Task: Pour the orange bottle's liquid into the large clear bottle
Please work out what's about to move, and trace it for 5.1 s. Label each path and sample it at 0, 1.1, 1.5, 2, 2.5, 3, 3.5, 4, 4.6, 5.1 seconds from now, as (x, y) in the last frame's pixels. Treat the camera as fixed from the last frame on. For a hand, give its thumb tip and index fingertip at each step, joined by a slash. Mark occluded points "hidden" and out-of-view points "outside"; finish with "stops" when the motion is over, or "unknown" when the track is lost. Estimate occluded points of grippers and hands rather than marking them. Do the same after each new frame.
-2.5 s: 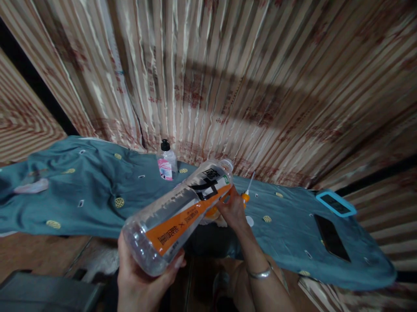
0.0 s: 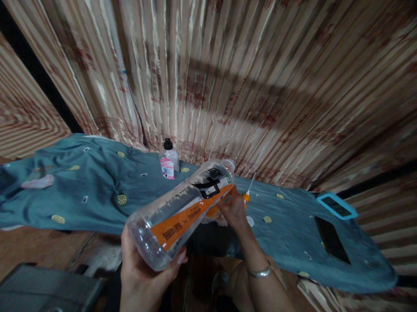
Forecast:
left hand: (192, 244)/(147, 214) (189, 244)/(147, 216) (187, 244)/(146, 218) (186, 241)/(146, 214) stops

